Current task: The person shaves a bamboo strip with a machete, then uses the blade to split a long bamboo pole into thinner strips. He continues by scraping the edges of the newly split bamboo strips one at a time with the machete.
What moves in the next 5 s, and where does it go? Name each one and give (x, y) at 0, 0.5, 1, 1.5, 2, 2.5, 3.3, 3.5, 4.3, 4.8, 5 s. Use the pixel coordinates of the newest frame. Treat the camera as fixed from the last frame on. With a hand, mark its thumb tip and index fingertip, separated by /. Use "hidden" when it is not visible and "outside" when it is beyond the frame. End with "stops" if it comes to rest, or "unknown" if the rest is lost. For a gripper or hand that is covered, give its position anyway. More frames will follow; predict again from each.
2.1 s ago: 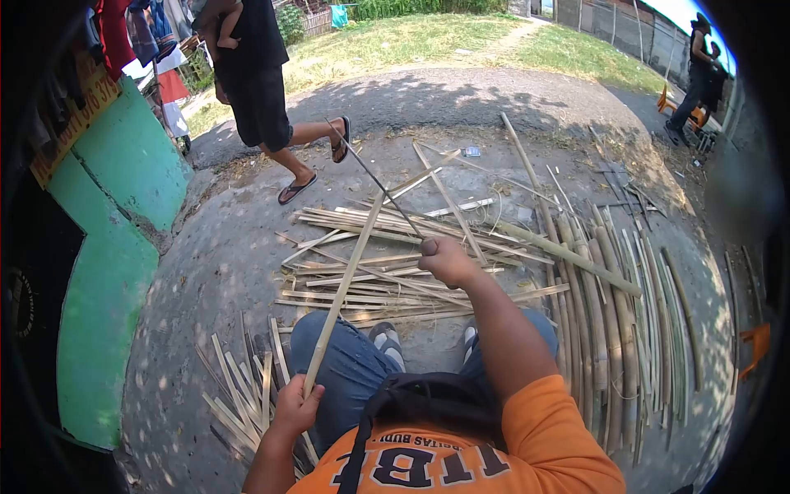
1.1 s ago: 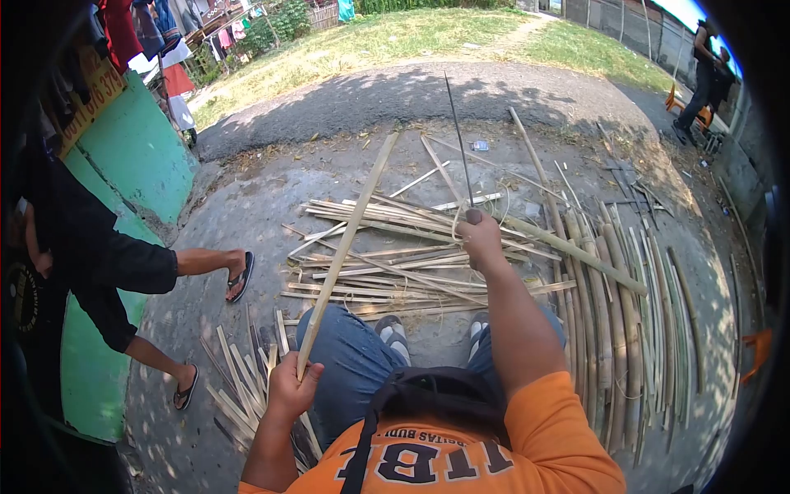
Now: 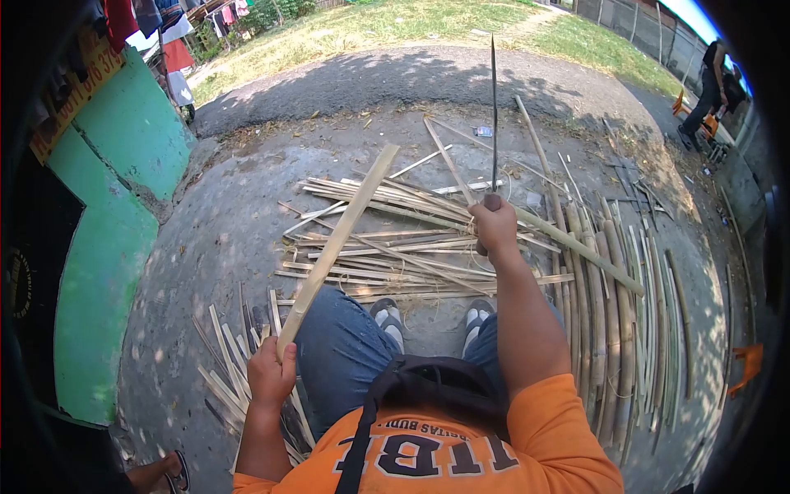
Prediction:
machete with brown handle: (495, 148) (468, 163) (460, 122) (439, 207) (446, 178) (346, 180) (350, 185) (356, 187) (349, 195) stops
short pale bamboo strip: (334, 245) (264, 324) (264, 396) hidden hidden hidden hidden hidden hidden hidden hidden
long greenish bamboo strip: (405, 212) (405, 212) (405, 212) (405, 212) (405, 212) (405, 212) (405, 212) (405, 212) (405, 213) (413, 214) (433, 205)
left hand: (292, 344)/(283, 346) (260, 378)/(255, 385) (271, 421)/(257, 418) (289, 275)/(287, 270) (472, 234)/(468, 250) (393, 210)/(406, 212) (354, 192)/(367, 195) (356, 193)/(369, 197) (356, 203)/(366, 207) (359, 203)/(369, 208) (364, 204)/(373, 211)
right hand: (472, 205)/(478, 207) (458, 219)/(467, 222) (459, 184)/(468, 185) (487, 241)/(490, 234) (485, 239)/(498, 186) (390, 238)/(394, 175) (483, 244)/(483, 241) (497, 234)/(508, 223) (483, 247)/(490, 232) (489, 244)/(489, 236) (504, 228)/(504, 210)

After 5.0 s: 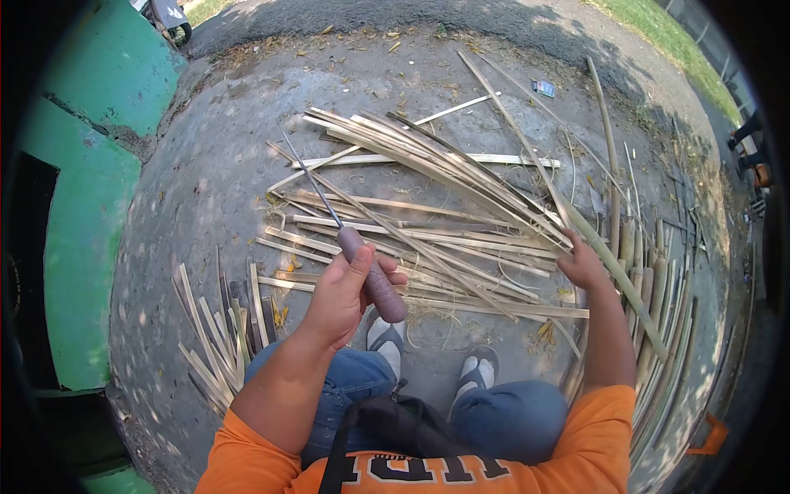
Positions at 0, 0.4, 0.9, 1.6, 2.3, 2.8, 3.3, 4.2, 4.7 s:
machete with brown handle: (336, 219) (285, 238) (114, 451) (85, 403) (208, 368) (205, 351) (229, 369) (282, 386) (235, 324)
long greenish bamboo strip: (475, 198) (509, 266) (562, 345) (349, 352) (330, 361) (330, 356) (339, 351) (345, 347) (334, 336)
left hand: (364, 246)/(380, 247) (353, 318)/(382, 300) outside outside/(234, 462) (259, 436)/(271, 405) (270, 445)/(265, 417) (299, 441)/(276, 411) (223, 436)/(186, 409) (220, 434)/(214, 433)
right hand: (562, 260)/(569, 233) (658, 374)/(675, 356) (657, 453)/(680, 442) (461, 435)/(494, 392) (434, 390)/(446, 359) (239, 419)/(275, 395) (305, 428)/(345, 417) (377, 437)/(389, 402) (395, 429)/(450, 404)

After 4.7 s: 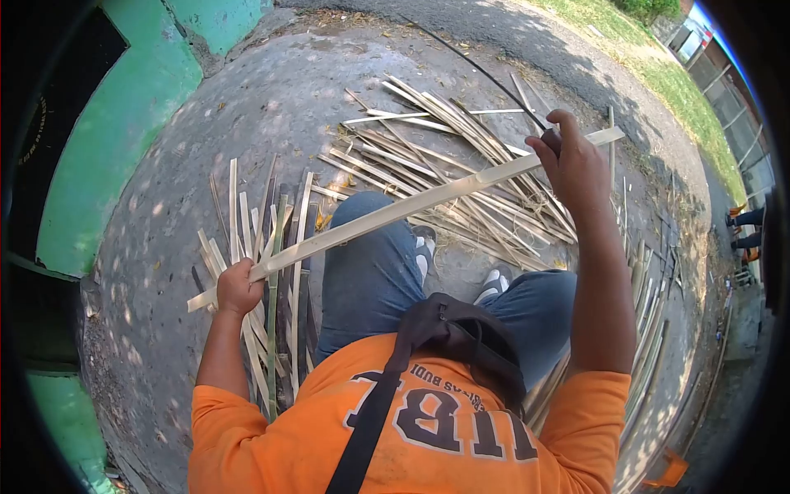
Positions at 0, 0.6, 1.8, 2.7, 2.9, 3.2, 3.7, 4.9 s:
machete with brown handle: (488, 77) (475, 122) (412, 173) (451, 127) (411, 179) (442, 135) (502, 107) (541, 86)
long greenish bamboo strip: (407, 206) (493, 118) (525, 131) (513, 121) (521, 137) (517, 125) (510, 146) (456, 99)
left hand: (261, 273)/(253, 272) (372, 237)/(354, 242) (418, 221)/(398, 229) (399, 221)/(381, 228) (405, 223)/(386, 226) (404, 223)/(386, 226) (391, 232)/(374, 233) (368, 220)/(358, 218)
right hand: (531, 139)/(553, 123) (528, 194)/(543, 193) (495, 213)/(501, 204) (517, 197)/(523, 194) (503, 212)/(508, 206) (513, 202)/(520, 196) (537, 186)/(539, 186) (541, 185)/(549, 186)

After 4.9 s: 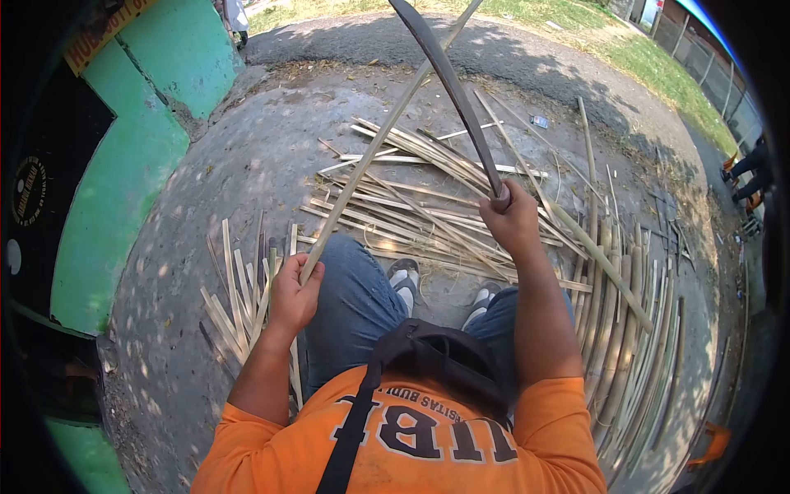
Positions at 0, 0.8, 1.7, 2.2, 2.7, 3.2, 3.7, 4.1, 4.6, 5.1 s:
machete with brown handle: (459, 99) (439, 115) (356, 201) (361, 191) (343, 234) (341, 236) (344, 223) (337, 226) (341, 225) (347, 218)
long greenish bamboo strip: (380, 136) (410, 140) (412, 138) (402, 159) (437, 142) (443, 150) (434, 145) stops
left hand: (319, 263)/(314, 262) (324, 291)/(314, 305) (318, 279)/(327, 289) (315, 284)/(320, 303) (342, 262)/(340, 275) (343, 266)/(339, 279) stops
right hand: (481, 197)/(492, 196) (495, 201)/(505, 195) (454, 226)/(458, 218) (457, 230)/(462, 219) (433, 238)/(438, 230) (429, 237)/(437, 231) (434, 228)/(441, 224) (428, 230)/(435, 226) (433, 227)/(439, 221) (438, 226)/(444, 220)

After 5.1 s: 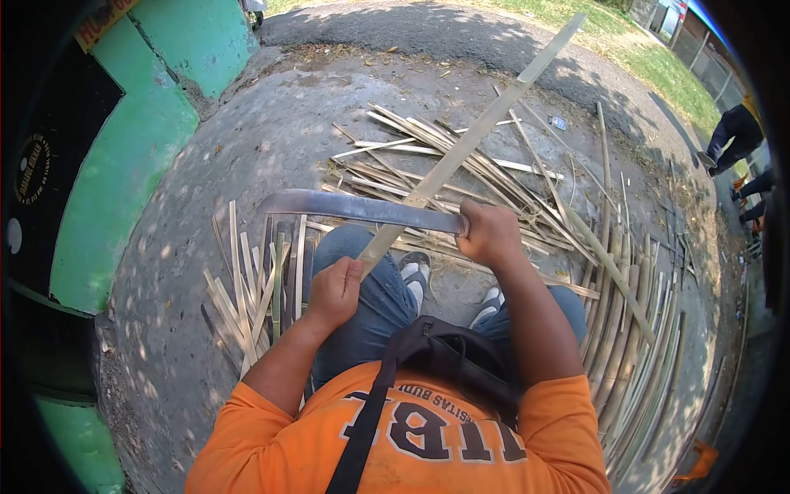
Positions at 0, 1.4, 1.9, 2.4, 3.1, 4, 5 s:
machete with brown handle: (368, 210) (361, 220) (370, 211) (379, 191) (383, 184) (395, 164) (409, 151)
right hand: (462, 224)/(469, 219) (456, 229)/(463, 221) (463, 225)/(468, 220) (468, 224)/(472, 215) (470, 221)/(474, 215) (478, 209)/(483, 205) (485, 206)/(491, 200)

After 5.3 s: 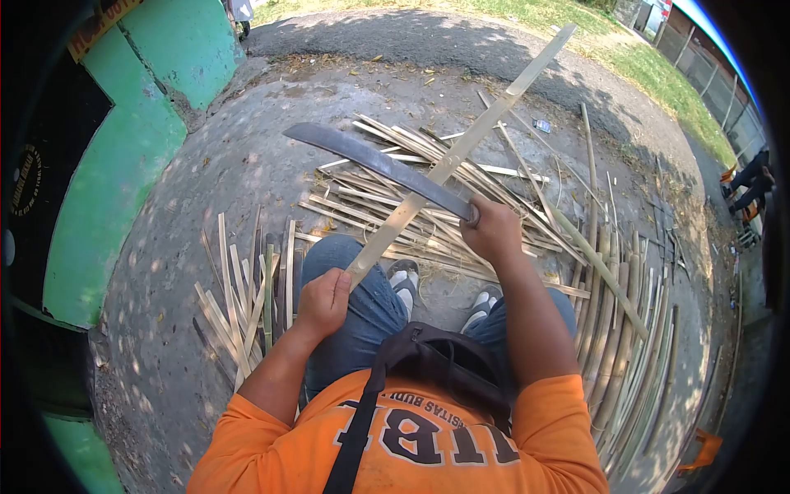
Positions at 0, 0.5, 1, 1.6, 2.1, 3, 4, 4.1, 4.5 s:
machete with brown handle: (389, 167) (466, 117) (452, 127) (569, 109) (545, 108) (393, 169) (411, 151) (428, 133) (422, 147)
long greenish bamboo strip: (456, 156) (460, 161) (459, 145) (495, 120) (422, 125) (448, 175) (426, 166) (428, 165) (443, 175)
left hand: (347, 275)/(343, 286) (347, 275)/(343, 287) (342, 275)/(341, 285) (369, 298)/(347, 294) (325, 299)/(317, 310) (340, 308)/(325, 316) (333, 308)/(322, 314) stops
right hand: (466, 220)/(471, 209) (495, 200)/(502, 197) (506, 195)/(512, 192) (557, 193)/(562, 197) (549, 201)/(557, 202) (469, 216)/(477, 212) (483, 203)/(490, 199) (486, 199)/(494, 194) (494, 204)/(502, 198)

